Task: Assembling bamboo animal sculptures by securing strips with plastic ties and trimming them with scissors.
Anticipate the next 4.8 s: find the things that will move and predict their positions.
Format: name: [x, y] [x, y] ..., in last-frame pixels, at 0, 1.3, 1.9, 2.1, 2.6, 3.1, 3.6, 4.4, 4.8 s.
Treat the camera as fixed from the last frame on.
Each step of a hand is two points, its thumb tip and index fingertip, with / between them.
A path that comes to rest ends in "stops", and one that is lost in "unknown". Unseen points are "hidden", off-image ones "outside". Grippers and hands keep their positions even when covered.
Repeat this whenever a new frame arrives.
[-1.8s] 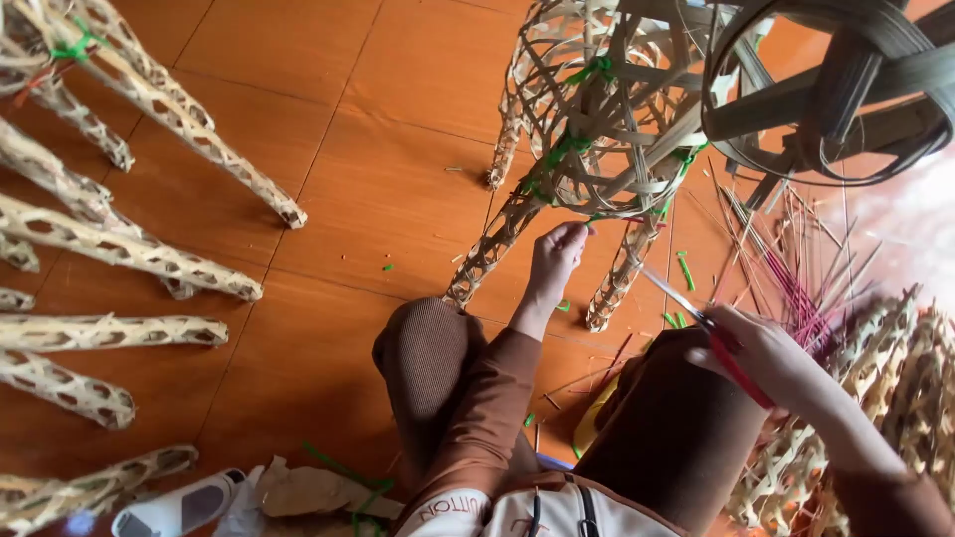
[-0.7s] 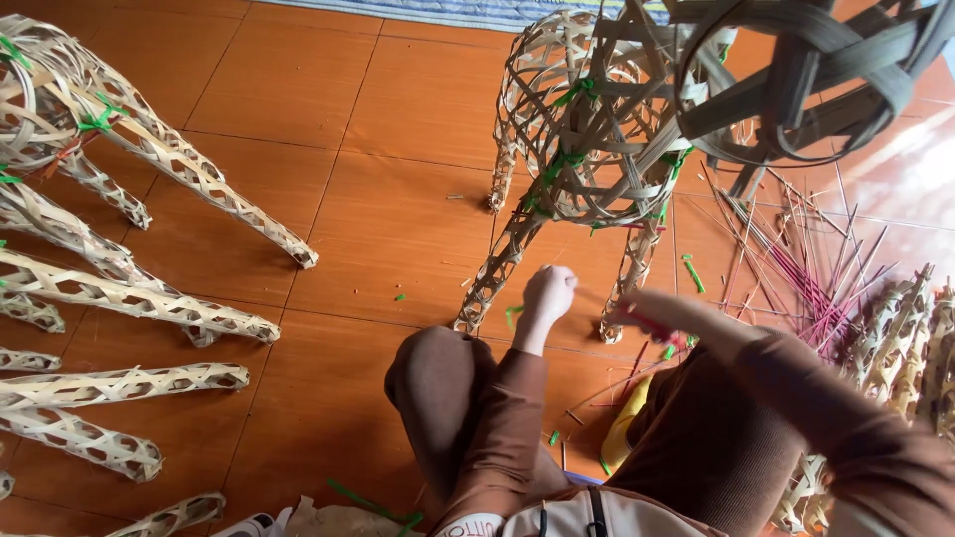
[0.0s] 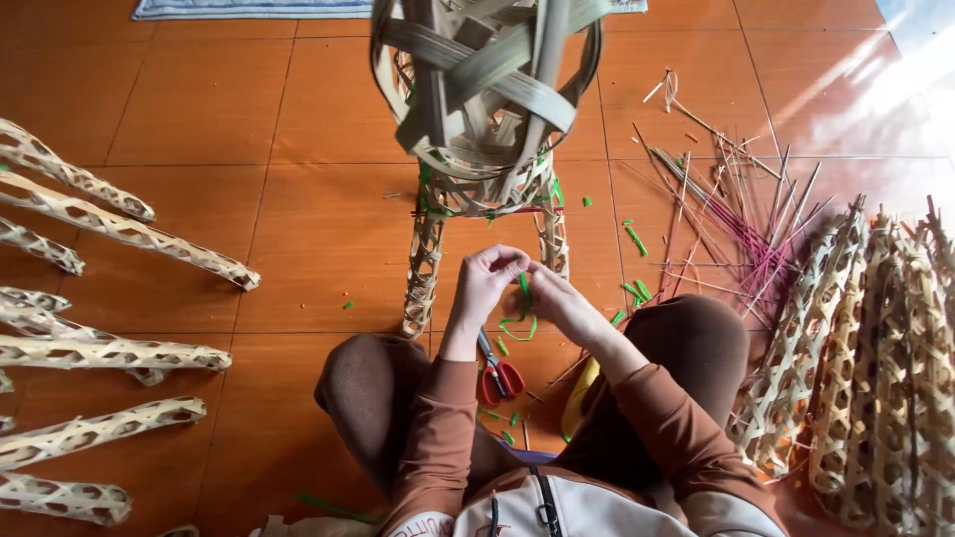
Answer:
green plastic tie strip: [524, 291] [542, 259] [547, 224] [549, 225] [551, 220] [552, 212] [545, 210] [547, 205] [552, 202]
left hand: [529, 258]/[527, 258] [534, 242]/[536, 237] [552, 225]/[551, 223] [557, 225]/[551, 224] [555, 222]/[551, 220] [560, 223]/[553, 219] [543, 223]/[538, 217] [538, 225]/[529, 232] [538, 213]/[545, 198]
right hand: [537, 272]/[517, 260] [551, 238]/[551, 239] [549, 235]/[552, 232] [551, 240]/[555, 235] [569, 226]/[569, 209] [551, 236]/[554, 202] [545, 219]/[550, 193] [551, 218]/[551, 187] [547, 226]/[546, 192]

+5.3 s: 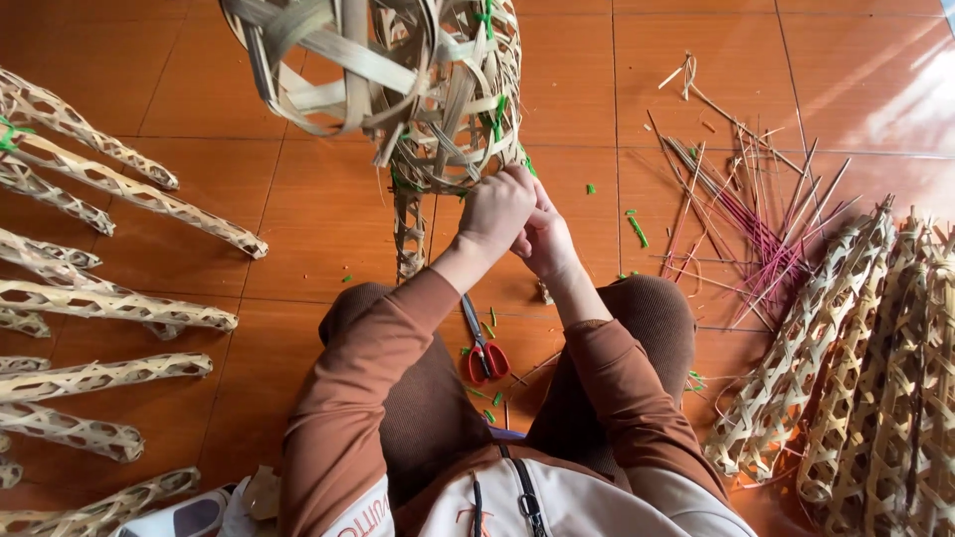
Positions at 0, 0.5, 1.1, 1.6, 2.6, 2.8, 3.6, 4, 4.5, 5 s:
green plastic tie strip: [523, 172] [528, 173] [527, 216] [535, 223] [527, 231] [529, 245] [521, 240] [499, 247] [513, 258] [511, 259]
left hand: [522, 170]/[507, 170] [518, 179]/[518, 176] [504, 197]/[505, 198] [535, 199]/[534, 193] [522, 205]/[525, 210] [539, 194]/[532, 207] [498, 204]/[496, 211] [524, 214]/[522, 220] [526, 226]/[524, 222] [524, 214]/[519, 221]
right hand: [514, 204]/[517, 163] [505, 225]/[510, 225] [522, 221]/[518, 234] [556, 209]/[542, 228] [528, 216]/[534, 214] [535, 204]/[536, 187] [549, 180]/[557, 187] [536, 192]/[539, 201] [554, 199]/[534, 197] [576, 191]/[537, 188]

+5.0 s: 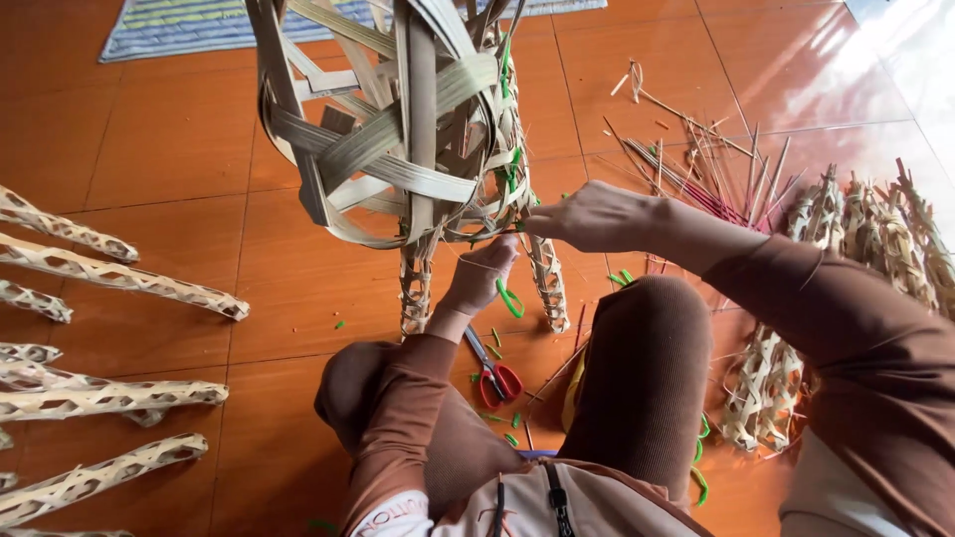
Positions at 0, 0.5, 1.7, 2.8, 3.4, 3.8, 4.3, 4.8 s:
woven bamboo animal sculpture: [460, 161] [466, 162] [466, 158] [422, 167] [434, 162] [442, 167] [466, 173] [468, 166]
green plastic tie strip: [510, 295] [522, 304] [597, 230] [484, 243] [496, 238] [558, 216] [547, 237] [527, 240]
left hand: [516, 251]/[513, 259] [534, 259]/[532, 266] [544, 253]/[545, 254] [524, 248]/[519, 237] [524, 252]/[520, 243] [523, 253]/[520, 256] [527, 252]/[524, 243] [521, 276]/[510, 276]
right hand: [561, 222]/[523, 224] [558, 225]/[534, 223] [551, 255]/[522, 236] [534, 246]/[530, 244] [533, 246]/[526, 239] [524, 238]/[528, 238] [550, 244]/[553, 243] [541, 292]/[557, 250]

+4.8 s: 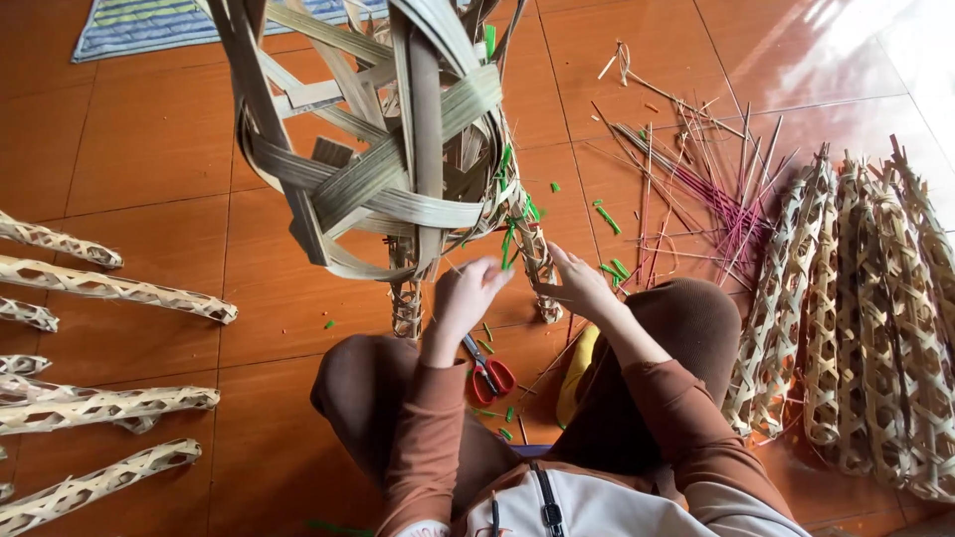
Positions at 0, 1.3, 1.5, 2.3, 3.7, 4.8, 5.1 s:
woven bamboo animal sculpture: [448, 161] [426, 136] [435, 141] [410, 118] stops
red-handled scissors: [483, 364] [483, 364] [483, 364] [483, 378] [523, 203] [530, 217] [537, 334]
green plastic tie strip: [509, 243] [557, 225] [557, 225] [557, 225] [499, 259] [514, 289] [489, 261]
left hand: [509, 272]/[498, 271] [409, 246]/[385, 209] [410, 241]/[381, 202] [483, 234]/[485, 196] [503, 206]/[515, 212] [533, 236]/[536, 245] [490, 264]/[484, 265]
right hand: [531, 286]/[547, 242] [521, 245]/[534, 198] [521, 246]/[546, 189] [492, 392]/[482, 366] [543, 226]/[570, 203] [540, 226]/[562, 224] [523, 326]/[535, 336]

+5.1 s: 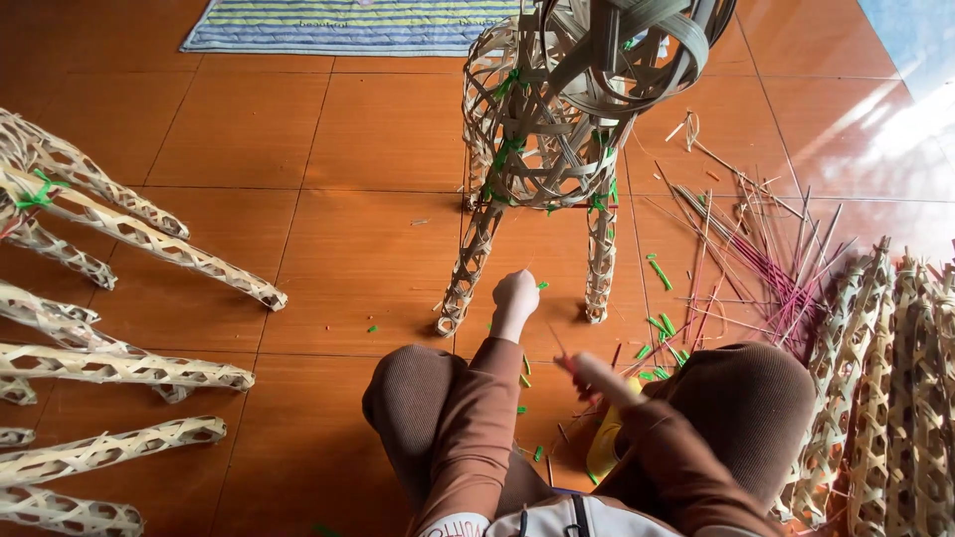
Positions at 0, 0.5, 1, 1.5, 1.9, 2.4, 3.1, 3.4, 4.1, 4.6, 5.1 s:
woven bamboo animal sculpture: [552, 127] [552, 127] [552, 127] [552, 127] [513, 130] [517, 134] [529, 131] [525, 133] [519, 135] [518, 138] [529, 138]
red-handled scissors: [573, 367] [523, 377] stops
green plastic tie strip: [539, 286] [531, 318] [545, 306] [518, 304] [535, 292] [561, 262] [542, 254] [494, 263] [481, 235] [485, 225] [503, 253]
left hand: [534, 291]/[527, 292] [523, 318]/[524, 312] [546, 303]/[546, 309] [499, 286]/[501, 284] [455, 250]/[432, 214] [464, 239]/[454, 219] [475, 216]/[475, 241] [474, 214]/[473, 245] [469, 226]/[476, 236] [475, 208]/[473, 235] [492, 209]/[478, 236]
right hand: [555, 359]/[564, 371] [548, 343]/[546, 342] [558, 322]/[559, 318] [533, 313]/[522, 318] [548, 302]/[549, 305] [572, 271]/[575, 271] [550, 270]/[548, 265] [483, 279]/[502, 241] [465, 271]/[480, 246] [467, 270]/[483, 250] [472, 272]/[489, 248]

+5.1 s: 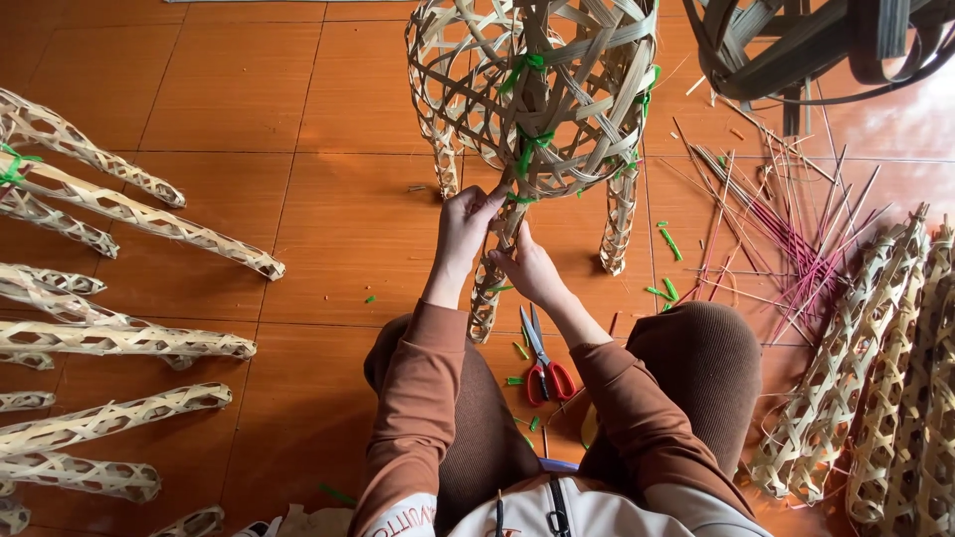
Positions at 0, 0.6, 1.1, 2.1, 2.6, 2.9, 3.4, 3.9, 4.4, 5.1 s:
woven bamboo animal sculpture: [555, 107] [569, 109] [570, 113] [582, 123] [579, 117] stops
green plastic tie strip: [525, 237] [551, 277] [560, 270] [569, 257] [557, 243] [549, 234] [543, 213] [548, 215] [533, 190] [531, 192]
left hand: [510, 187]/[495, 217] [507, 197]/[512, 224] [525, 213]/[526, 230] [543, 216]/[543, 221] [547, 216]/[546, 218] [525, 195]/[529, 201] [519, 185]/[517, 184] [538, 186]/[536, 186] [514, 173]/[512, 171] [517, 170]/[507, 163]
right hand: [488, 255]/[506, 228] [565, 261]/[563, 245] [573, 284]/[575, 275] [577, 267]/[576, 270] [564, 253]/[563, 257] [562, 253]/[568, 249] [562, 241]/[567, 238] [555, 237]/[561, 231] [547, 238]/[551, 237] [550, 242]/[560, 234]

